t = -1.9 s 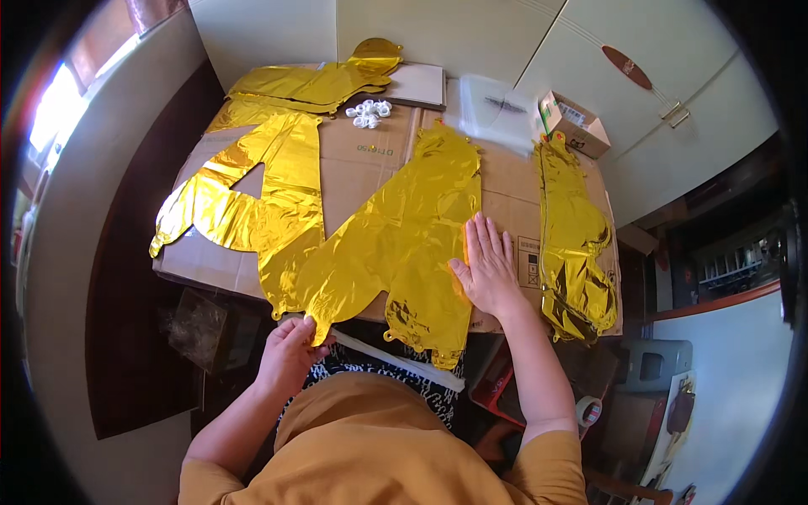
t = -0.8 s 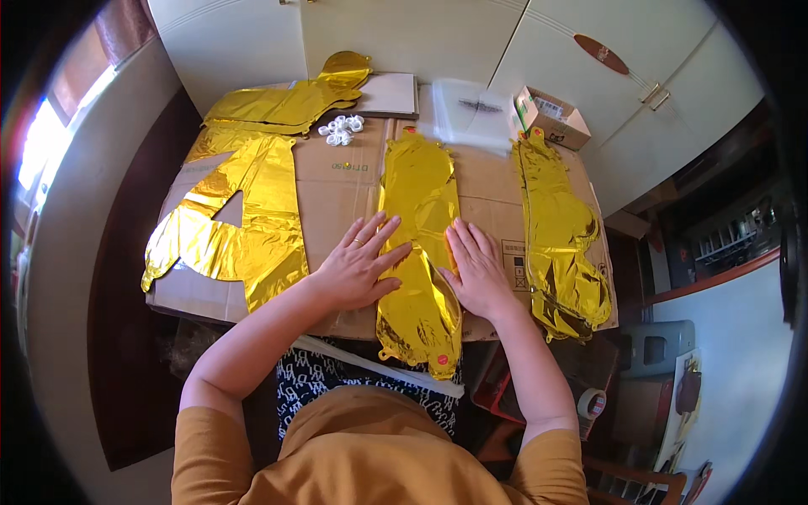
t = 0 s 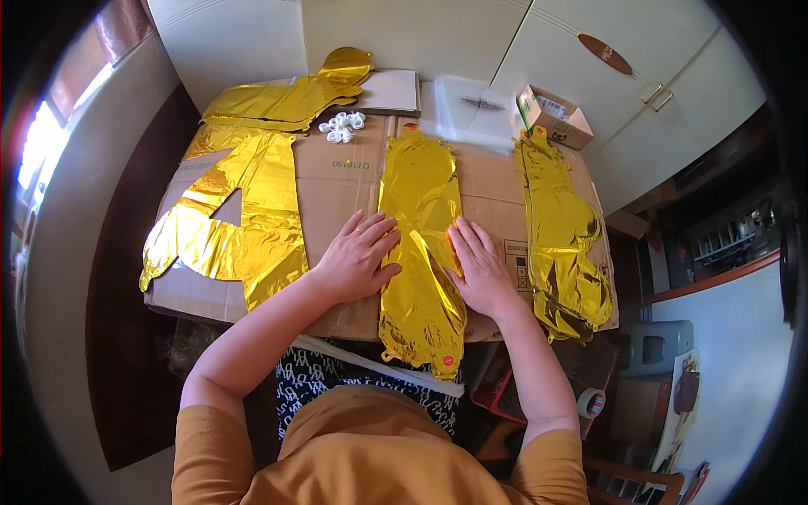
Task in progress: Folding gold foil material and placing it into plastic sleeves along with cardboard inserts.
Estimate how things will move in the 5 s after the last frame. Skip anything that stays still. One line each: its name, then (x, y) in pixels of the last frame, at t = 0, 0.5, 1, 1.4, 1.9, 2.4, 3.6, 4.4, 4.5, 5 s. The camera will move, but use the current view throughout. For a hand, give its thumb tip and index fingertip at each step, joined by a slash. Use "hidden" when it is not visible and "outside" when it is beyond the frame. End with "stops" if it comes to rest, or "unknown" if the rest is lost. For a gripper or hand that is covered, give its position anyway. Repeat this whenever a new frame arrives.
gold foil letter balloon: (422, 250) (422, 249) (425, 248) (425, 244) (424, 240) (425, 239) (422, 248) (426, 233) (428, 235) (432, 311)
cardboard insert printed FALL: (389, 90) (389, 90) (389, 90) (389, 90) (389, 90) (389, 90) (389, 90) (384, 92) (388, 91) (482, 182)
left hand: (394, 268)/(397, 233) (394, 269)/(403, 234) (390, 266)/(404, 234) (389, 261)/(404, 226) (388, 210)/(392, 191) (384, 259)/(390, 246) (395, 316)/(403, 256) (396, 296)/(403, 256) (395, 290)/(401, 253) (413, 233)/(390, 185)
right hand: (447, 270)/(455, 228) (449, 268)/(454, 226) (412, 304)/(415, 263) (380, 328)/(384, 290) (383, 331)/(381, 289) (382, 329)/(381, 282) (418, 152)/(422, 132) (416, 111)/(417, 111) (423, 106)/(424, 107) (469, 258)/(473, 234)

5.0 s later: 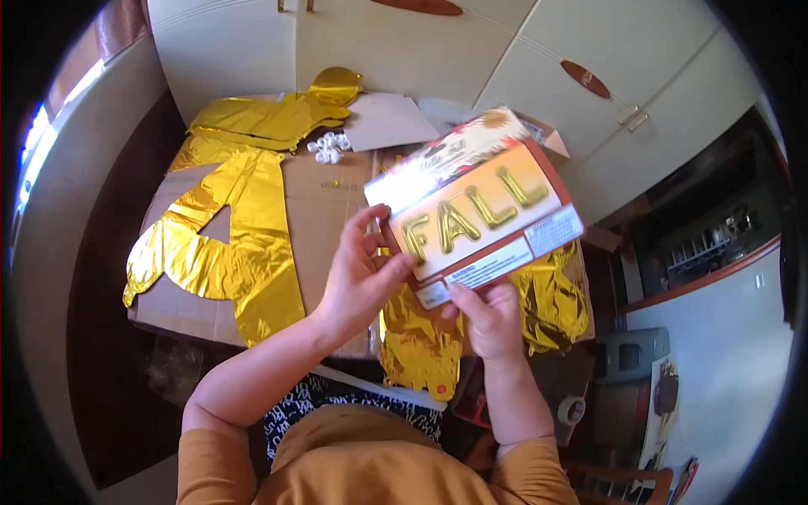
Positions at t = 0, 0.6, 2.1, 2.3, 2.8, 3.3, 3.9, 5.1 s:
gold foil letter balloon: (420, 331) (420, 331) (425, 336) (425, 335) (423, 344) (424, 346) (426, 297) (422, 284)
cardboard insert printed FALL: (472, 208) (427, 262) (428, 277) (428, 277) (425, 288) (427, 290) (431, 285) (426, 283)
left hand: (407, 256)/(384, 209) (374, 271)/(377, 246) (373, 347)/(392, 316) (372, 346)/(390, 315) (372, 361)/(393, 332) (372, 348)/(390, 329) (384, 322)/(391, 296) (412, 387)/(428, 331)
right hand: (459, 279)/(462, 256) (469, 291)/(482, 272) (463, 354)/(460, 322) (462, 357)/(459, 322) (462, 352)/(454, 335) (462, 350)/(459, 332) (458, 334)/(473, 308) (439, 362)/(443, 323)

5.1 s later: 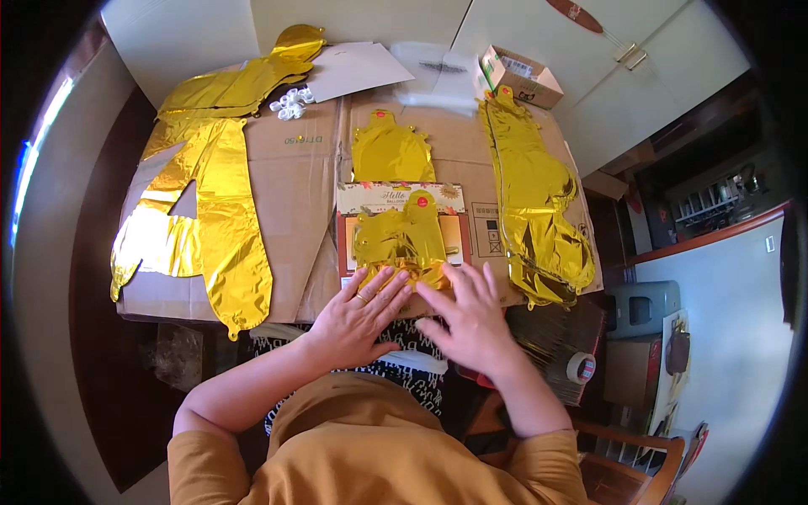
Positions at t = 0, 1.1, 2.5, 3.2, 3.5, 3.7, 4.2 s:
gold foil letter balloon: (399, 234) (398, 174) (409, 156) (391, 198) (398, 238) (392, 247) (402, 250)
cardboard insert printed FALL: (403, 232) (408, 277) (405, 246) (400, 255) (403, 255) (398, 257) (413, 259)
left hand: (398, 349)/(409, 286) (402, 390)/(420, 372) (404, 271)/(413, 236) (397, 278)/(408, 247) (356, 259)/(365, 226) (364, 235)/(374, 194) (382, 266)/(398, 225)
right hand: (424, 320)/(426, 277) (454, 221)/(459, 215) (434, 152)/(446, 159) (432, 217)/(423, 206) (442, 255)/(423, 239) (438, 264)/(420, 238) (427, 210)/(428, 205)

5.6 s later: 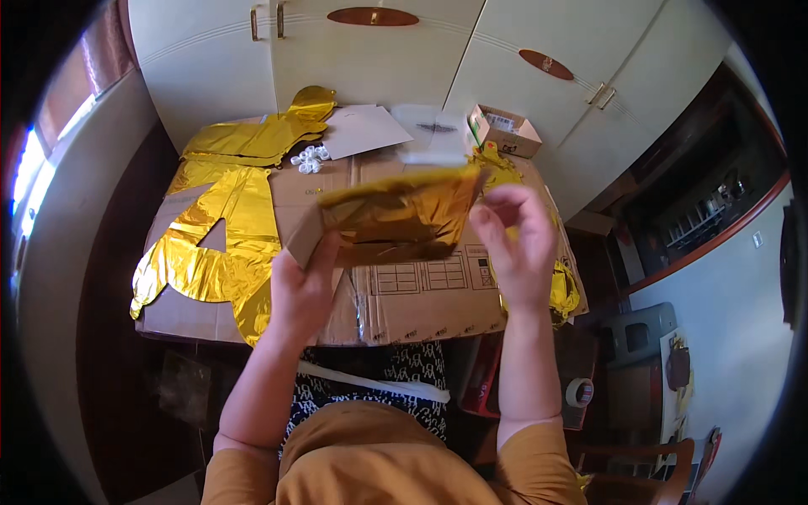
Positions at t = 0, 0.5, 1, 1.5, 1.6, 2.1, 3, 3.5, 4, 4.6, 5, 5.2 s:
gold foil letter balloon: (401, 217) (413, 296) (405, 350) (395, 378) (395, 385) (395, 386) (401, 272) (408, 270) (405, 272) (409, 271) (403, 274) (414, 275)
cardboard insert printed FALL: (379, 225) (408, 311) (399, 363) (387, 400) (390, 405) (394, 410) (405, 307) (410, 311) stops
left hand: (342, 242)/(343, 226) (373, 295)/(376, 296) (364, 352)/(358, 336) (343, 376)/(335, 362) (348, 383)/(340, 365) (356, 373)/(360, 362) (364, 280)/(352, 257) (391, 358)/(407, 328) (375, 361)/(384, 329) (410, 318)/(422, 288) (404, 266)/(416, 227) (402, 298)/(408, 251)
right hand: (474, 211)/(487, 190) (456, 283)/(452, 279) (440, 368)/(437, 354) (444, 404)/(436, 374) (451, 388)/(441, 365) (446, 381)/(439, 364) (454, 310)/(460, 290) (411, 366)/(416, 326) (397, 375)/(407, 330) (398, 378)/(387, 340) stops

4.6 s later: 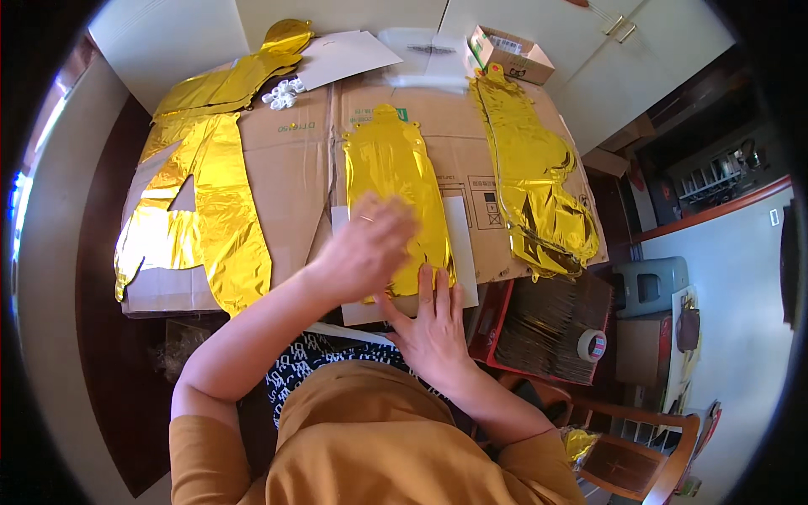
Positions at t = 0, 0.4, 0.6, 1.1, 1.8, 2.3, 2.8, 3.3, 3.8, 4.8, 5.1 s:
gold foil letter balloon: (399, 208) (392, 212) (404, 214) (403, 238) (381, 330) (376, 343) (381, 405) (407, 234) (403, 235) (408, 237) (407, 239)
cardboard insert printed FALL: (404, 258) (399, 257) (403, 256) (405, 282) (386, 371) (383, 381) (382, 402) (413, 248) (409, 252) (460, 295) (583, 188)
left hand: (402, 264)/(415, 228) (394, 203)/(405, 156) (391, 241)/(395, 185) (379, 306)/(383, 257) (344, 342)/(332, 321) (332, 361)/(325, 315) (331, 392)/(319, 385) (382, 211)/(357, 177) (408, 253)/(386, 196) (403, 246)/(389, 192) (402, 247)/(387, 192)
right hand: (393, 334)/(377, 291) (391, 333)/(374, 289) (391, 334)/(379, 287) (456, 302)/(460, 286) (445, 349)/(442, 321) (433, 345)/(432, 315) (443, 386)/(443, 378) (441, 197)/(446, 197) (410, 229)/(428, 182) (509, 311)/(499, 312) (613, 249)/(610, 239)

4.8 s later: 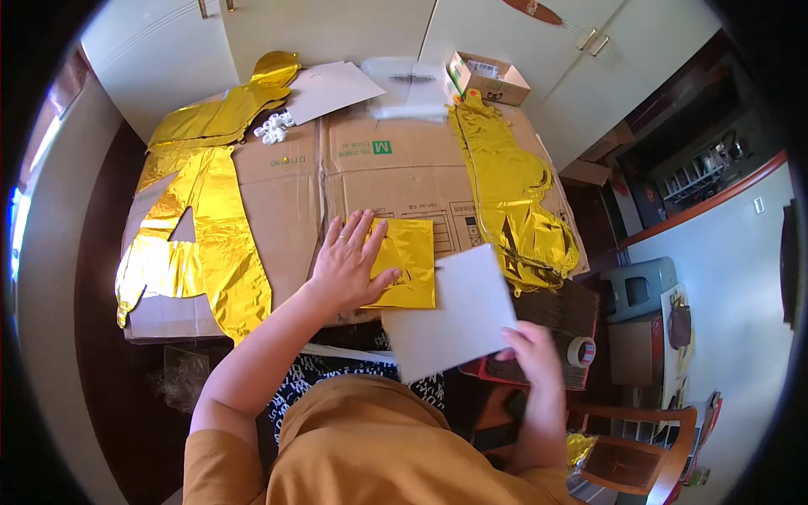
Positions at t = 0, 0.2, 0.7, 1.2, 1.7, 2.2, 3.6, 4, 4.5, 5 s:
gold foil letter balloon: (399, 263) (399, 264) (397, 260) (387, 255) (396, 237) (389, 235) (388, 233) (387, 234) (387, 234) (393, 231)
cardboard insert printed FALL: (451, 313) (562, 206) (393, 213) (390, 227) stops
small white ribbon coil: hidden hidden hidden hidden hidden hidden (277, 135) (292, 147) (295, 145) (320, 135)
left hand: (395, 271)/(380, 221) (394, 272)/(379, 221) (397, 269)/(377, 216) (362, 209)/(358, 176) (336, 223)/(353, 190) (384, 256)/(378, 206) (367, 272)/(378, 249) (370, 277)/(380, 250) (368, 274)/(380, 248) (366, 272)/(377, 250)
right hand: (496, 326)/(487, 328) (591, 262)/(588, 253) (446, 241)/(457, 238) (403, 243)/(408, 205) (405, 230)/(409, 190) (396, 227)/(402, 186) (306, 141)/(297, 127) (310, 155)/(309, 148) (307, 145)/(310, 141) (328, 126)/(332, 125)

